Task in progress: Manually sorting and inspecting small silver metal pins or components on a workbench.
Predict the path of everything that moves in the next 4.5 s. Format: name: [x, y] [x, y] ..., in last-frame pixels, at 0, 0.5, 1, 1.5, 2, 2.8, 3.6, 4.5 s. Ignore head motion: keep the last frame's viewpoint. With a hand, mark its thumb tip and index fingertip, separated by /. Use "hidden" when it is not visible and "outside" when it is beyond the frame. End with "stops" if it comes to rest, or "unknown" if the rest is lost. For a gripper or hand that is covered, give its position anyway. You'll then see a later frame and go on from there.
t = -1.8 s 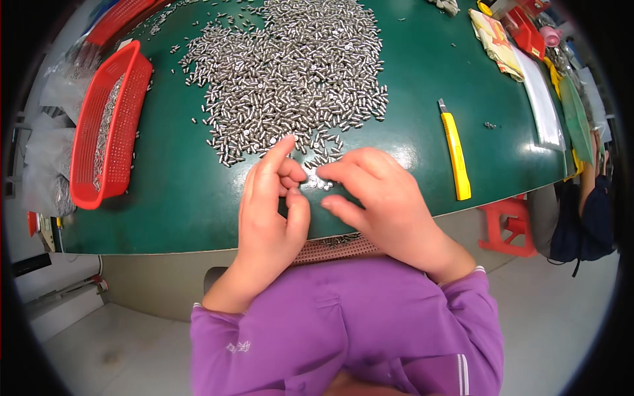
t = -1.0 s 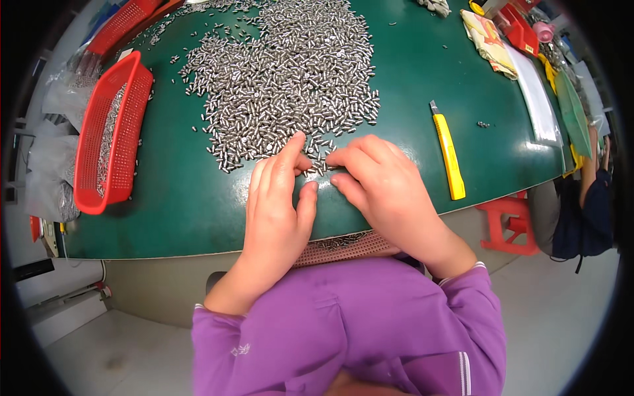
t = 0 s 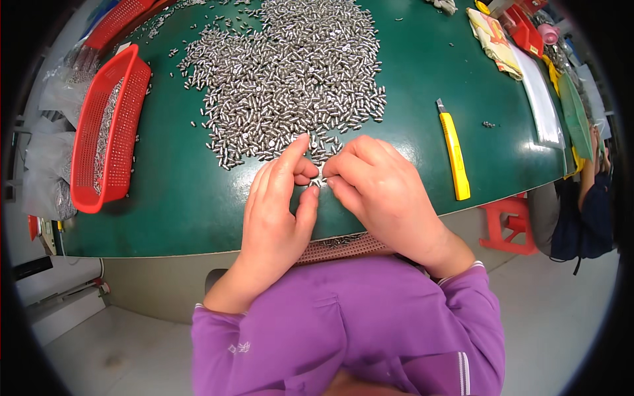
left hand: [309, 189]/[308, 136] [311, 190]/[313, 142] [305, 194]/[308, 136] [298, 186]/[294, 123] [310, 196]/[298, 131] [296, 191]/[280, 122] [307, 190]/[300, 134] [306, 198]/[309, 137]
right hand: [338, 181]/[339, 174] [341, 187]/[337, 178] [338, 191]/[337, 181] [336, 190]/[334, 181] [336, 190]/[336, 181] [328, 193]/[322, 180] [333, 192]/[330, 176] [334, 193]/[336, 183]

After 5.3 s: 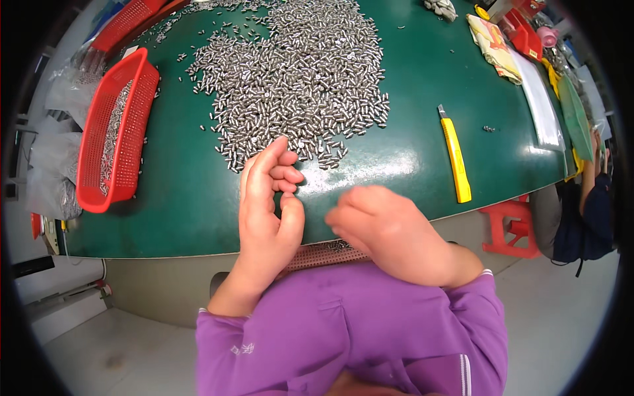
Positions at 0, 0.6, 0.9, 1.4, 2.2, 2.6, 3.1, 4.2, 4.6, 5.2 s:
small bunch of silver metal pins: [328, 160] [325, 177] [326, 180] [327, 185] [325, 186] [321, 187] [322, 187] stops
left hand: [286, 196]/[283, 138] [319, 185]/[320, 131] [319, 188]/[323, 138] [316, 192]/[326, 146] [314, 194]/[320, 141] [315, 193]/[322, 142] [316, 195]/[316, 145] [315, 198]/[320, 149] stops
right hand: [345, 235]/[335, 224] [345, 180]/[347, 174] [343, 189]/[348, 181] [336, 194]/[349, 179] [341, 197]/[347, 183] [339, 197]/[341, 188] [339, 194]/[341, 186] [338, 198]/[346, 191] [339, 201]/[346, 197] [344, 197]/[342, 190]

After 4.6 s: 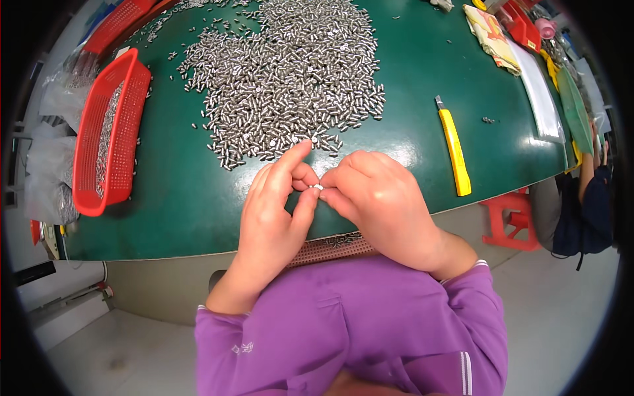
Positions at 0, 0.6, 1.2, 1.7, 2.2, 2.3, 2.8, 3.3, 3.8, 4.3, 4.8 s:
small bunch of silver metal pins: hidden hidden hidden [324, 147] [325, 181] [324, 181] [318, 184] [311, 192] [309, 189] [308, 193] [306, 194]
left hand: [310, 191]/[309, 143] [307, 195]/[312, 141] [281, 192]/[269, 126] [300, 179]/[287, 121] [314, 189]/[308, 128] [313, 190]/[308, 129] [307, 190]/[300, 132] [300, 194]/[291, 134] [302, 194]/[305, 136] [300, 197]/[301, 140] [299, 200]/[302, 142]
right hand: [334, 196]/[341, 191] [339, 192]/[337, 184] [327, 202]/[319, 183] [360, 183]/[358, 160] [342, 188]/[343, 177] [343, 189]/[344, 177] [334, 196]/[329, 175] [333, 197]/[320, 183] [329, 203]/[325, 190] [337, 193]/[327, 185] [325, 203]/[328, 196]

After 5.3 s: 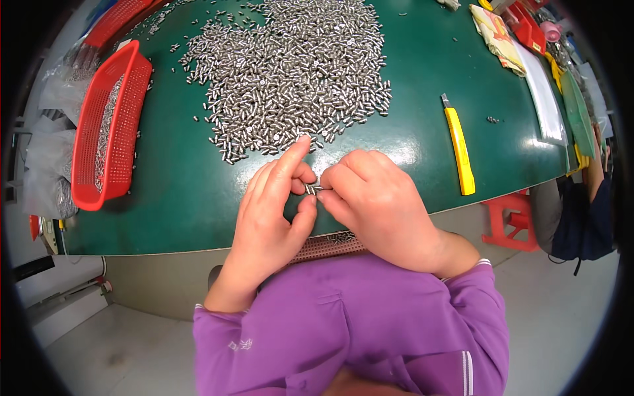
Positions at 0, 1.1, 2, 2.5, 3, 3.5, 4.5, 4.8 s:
small bunch of silver metal pins: hidden hidden hidden hidden hidden [322, 162] [317, 178] [319, 182]
left hand: [306, 197]/[309, 137] [309, 197]/[312, 141] [307, 197]/[305, 139] [282, 190]/[268, 127] [286, 183]/[265, 129] [312, 179]/[301, 118] [306, 190]/[307, 130] [311, 189]/[316, 136]
right hand: [333, 195]/[341, 190] [331, 196]/[317, 162] [332, 196]/[315, 148] [324, 202]/[317, 180] [364, 228]/[358, 205] [344, 174]/[335, 153] [336, 183]/[334, 170] [342, 186]/[343, 180]

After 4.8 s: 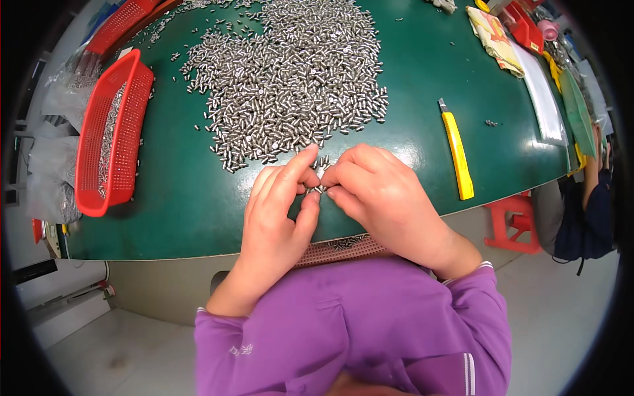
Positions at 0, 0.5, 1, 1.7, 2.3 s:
right hand: [340, 193]/[341, 187] [341, 193]/[333, 183] [344, 190]/[340, 179] [345, 188]/[331, 177] [329, 198]/[314, 169]

